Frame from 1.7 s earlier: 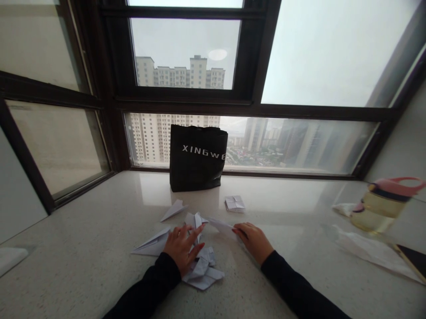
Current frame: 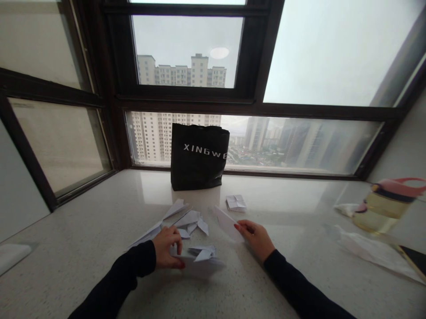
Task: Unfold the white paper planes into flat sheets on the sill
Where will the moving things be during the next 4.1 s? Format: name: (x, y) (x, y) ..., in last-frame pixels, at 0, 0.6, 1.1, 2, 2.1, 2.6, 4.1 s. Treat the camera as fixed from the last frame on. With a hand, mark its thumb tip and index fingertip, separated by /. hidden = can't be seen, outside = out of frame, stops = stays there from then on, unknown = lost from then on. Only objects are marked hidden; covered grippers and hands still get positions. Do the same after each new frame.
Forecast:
flat oblong folded paper: (228, 224) (202, 250) (203, 251) (215, 255) (217, 252) (238, 219) (240, 216)
flat oblong folded paper: (197, 265) (197, 262) (202, 254) hidden hidden hidden hidden
winged white origami piece: (204, 253) (205, 235) (205, 235) (205, 235) (205, 235) (205, 235) (213, 250)
left hand: (182, 267)/(177, 255) (193, 241)/(196, 248) (199, 260)/(199, 255) (202, 257)/(200, 258) (203, 255)/(201, 256) (208, 254)/(205, 256) (178, 231)/(182, 225)
right hand: (236, 226)/(235, 230) (214, 258)/(214, 262) (214, 256)/(211, 250) (215, 260)/(218, 259) (220, 254)/(223, 254) (249, 215)/(252, 218) (220, 258)/(219, 250)

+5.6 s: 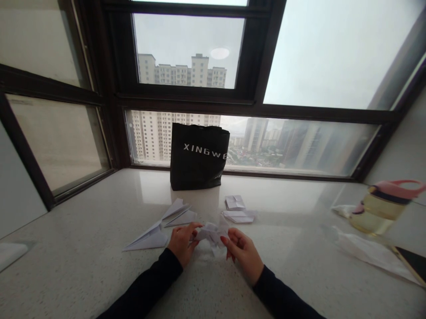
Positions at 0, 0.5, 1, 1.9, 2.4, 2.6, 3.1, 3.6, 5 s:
winged white origami piece: (217, 237) (215, 245) (232, 225) (214, 248) (215, 249) (217, 248) (217, 250) (217, 252) (225, 237)
winged white origami piece: (205, 232) (205, 234) (202, 237) (190, 237) (183, 237) (183, 237) (183, 237) (183, 237) (187, 250)
left hand: (195, 243)/(202, 229) (199, 240)/(203, 225) (202, 243)/(203, 239) (203, 251)/(210, 231) (203, 247)/(211, 246) (205, 249)/(208, 249) (208, 252)/(207, 254) (211, 254)/(213, 257) (189, 241)/(186, 230)
right hand: (223, 239)/(222, 238) (222, 243)/(225, 248) (232, 232)/(230, 233) (212, 258)/(214, 256) (216, 256)/(219, 256) (216, 253)/(218, 256) (217, 256)/(218, 257) (214, 259)/(219, 262) (223, 242)/(227, 247)

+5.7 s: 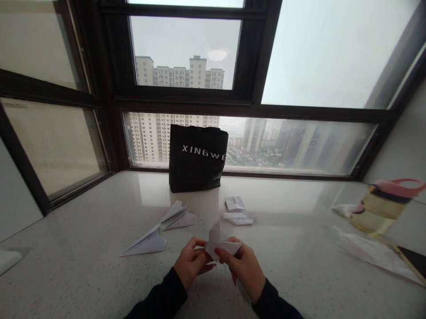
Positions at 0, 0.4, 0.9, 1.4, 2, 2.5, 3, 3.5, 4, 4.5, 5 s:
large white paper plane: (146, 245) (146, 245) (146, 245) (146, 245) (146, 245) (135, 248) (185, 253) (207, 273) (210, 261) (210, 256) (208, 264)
medium white paper plane: (183, 221) (183, 221) (183, 221) (183, 221) (183, 221) (183, 221) (183, 221) (188, 219) (185, 221) (199, 234) (195, 248)
winged white origami piece: (219, 243) (218, 241) (217, 255) (228, 251) (244, 233) stops
left hand: (211, 253)/(207, 250) (211, 250)/(203, 252) (212, 262)/(212, 258) (211, 259)/(208, 243) (205, 260)/(213, 258) (171, 252)/(174, 235) (192, 257)/(187, 252) (186, 237)/(189, 223) (170, 230)/(181, 224) (194, 250)/(195, 231) (195, 252)/(192, 248)
right hand: (217, 249)/(222, 254) (218, 248)/(222, 236) (217, 260)/(220, 261) (233, 249)/(240, 254) (250, 236)/(255, 235) (253, 227)/(262, 225) (218, 263)/(215, 240) (210, 273)/(211, 254) (216, 253)/(222, 255) stops

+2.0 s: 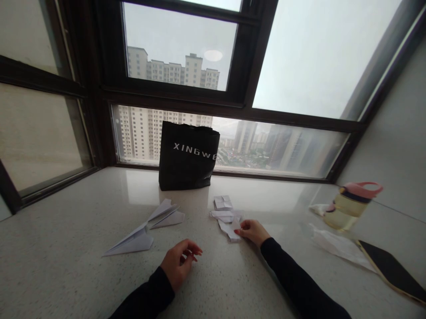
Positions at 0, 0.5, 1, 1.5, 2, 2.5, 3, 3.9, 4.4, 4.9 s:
large white paper plane: (132, 243) (119, 246) (172, 250) (192, 269) (195, 256) (196, 252) (193, 259) (202, 249) (203, 242) (200, 248)
medium white paper plane: (172, 219) (172, 219) (172, 219) (177, 217) (173, 218) (187, 231) (182, 245) (191, 240) hidden hidden
left hand: (192, 257)/(199, 255) (157, 250)/(161, 233) (178, 254)/(174, 250) (173, 234)/(177, 221) (157, 228)/(169, 222) (181, 248)/(183, 229) (182, 250)/(179, 246) (190, 250)/(194, 247) (186, 258)/(197, 244) (195, 252)/(201, 248)
right hand: (236, 233)/(240, 232) (239, 224)/(247, 222) (204, 259)/(202, 237) (195, 269)/(198, 251) (203, 249)/(208, 251) (203, 248)/(209, 251) (201, 250)/(209, 254) (210, 241)/(216, 248) (213, 238)/(218, 243) (208, 244)/(213, 249)

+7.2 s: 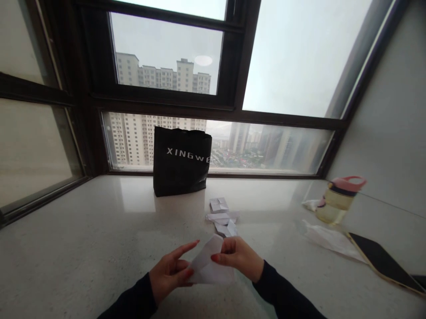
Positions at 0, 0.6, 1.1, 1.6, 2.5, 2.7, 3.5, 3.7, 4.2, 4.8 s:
large white paper plane: (210, 263) (237, 255) (242, 253) stops
left hand: (191, 271)/(195, 243) (197, 270)/(197, 277) (187, 250)/(180, 269) (187, 266)/(187, 270) stops
right hand: (215, 257)/(213, 259) (245, 252)/(252, 254) (208, 258)/(200, 247) (181, 275)/(179, 266) (179, 293)/(177, 266) stops

